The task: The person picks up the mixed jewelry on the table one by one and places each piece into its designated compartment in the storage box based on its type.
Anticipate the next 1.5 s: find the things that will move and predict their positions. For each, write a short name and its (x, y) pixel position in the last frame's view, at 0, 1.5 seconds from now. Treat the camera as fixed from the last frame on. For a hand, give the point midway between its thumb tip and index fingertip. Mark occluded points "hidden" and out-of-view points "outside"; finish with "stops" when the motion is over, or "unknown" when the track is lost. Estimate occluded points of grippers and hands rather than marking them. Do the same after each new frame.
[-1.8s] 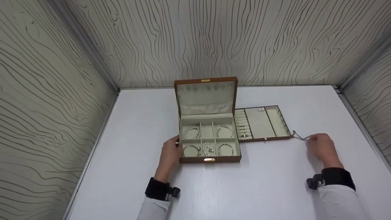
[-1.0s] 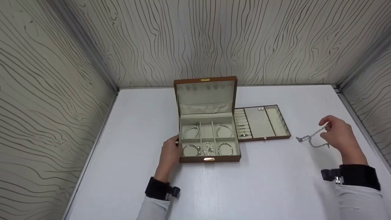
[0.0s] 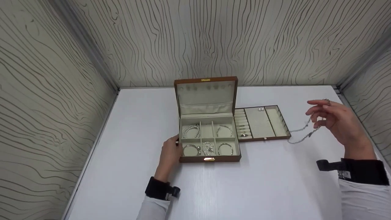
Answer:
silver chain necklace: (305, 131) (279, 110)
left hand: (186, 144) (202, 120)
right hand: (319, 110) (294, 94)

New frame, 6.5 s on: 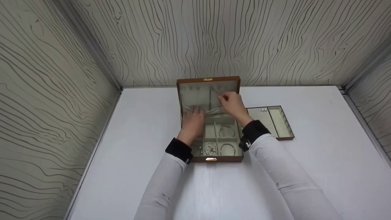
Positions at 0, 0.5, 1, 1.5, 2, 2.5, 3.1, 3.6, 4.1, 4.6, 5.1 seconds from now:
cream-lined divided jewelry tray: (265, 123) (265, 123) (265, 123) (265, 123) (265, 123) (265, 123) (265, 123) (265, 123) (264, 124) (265, 126) (269, 130)
left hand: (206, 122) (205, 123) (205, 120) (206, 120) (204, 120) (184, 127) (185, 138) stops
right hand: (224, 103) (220, 108) (220, 113) (222, 116) (233, 118) (266, 119) (294, 122) (293, 128) (291, 130) (295, 134) (299, 140)

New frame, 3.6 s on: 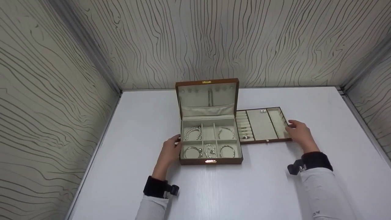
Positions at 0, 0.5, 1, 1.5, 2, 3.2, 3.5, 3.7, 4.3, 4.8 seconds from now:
cream-lined divided jewelry tray: (263, 125) (263, 125) (264, 128) (268, 132) (277, 133) (247, 129) (235, 129) (229, 130) (214, 133) (211, 135)
left hand: (186, 142) (186, 143) (187, 143) (186, 143) (186, 143) (210, 140) (209, 139) (204, 139) (190, 142) (188, 145)
right hand: (292, 129) (291, 131) (294, 135) (299, 141) (309, 143) (279, 137) (267, 137) (261, 138) (246, 142) (242, 145)

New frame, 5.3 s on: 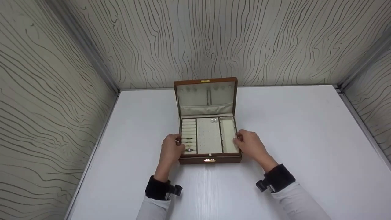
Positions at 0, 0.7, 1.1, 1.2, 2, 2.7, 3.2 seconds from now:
right hand: (240, 144) (241, 146) (239, 145) (239, 145) (240, 133) (241, 91) (241, 91)

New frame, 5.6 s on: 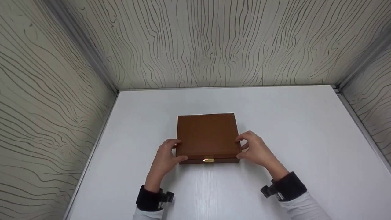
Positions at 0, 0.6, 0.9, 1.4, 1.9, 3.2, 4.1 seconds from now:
left hand: (189, 154) (197, 147) (198, 148) (198, 147) (201, 147) (208, 154) (208, 156)
right hand: (240, 154) (226, 147) (225, 147) (224, 147) (221, 149) (214, 157) (215, 157)

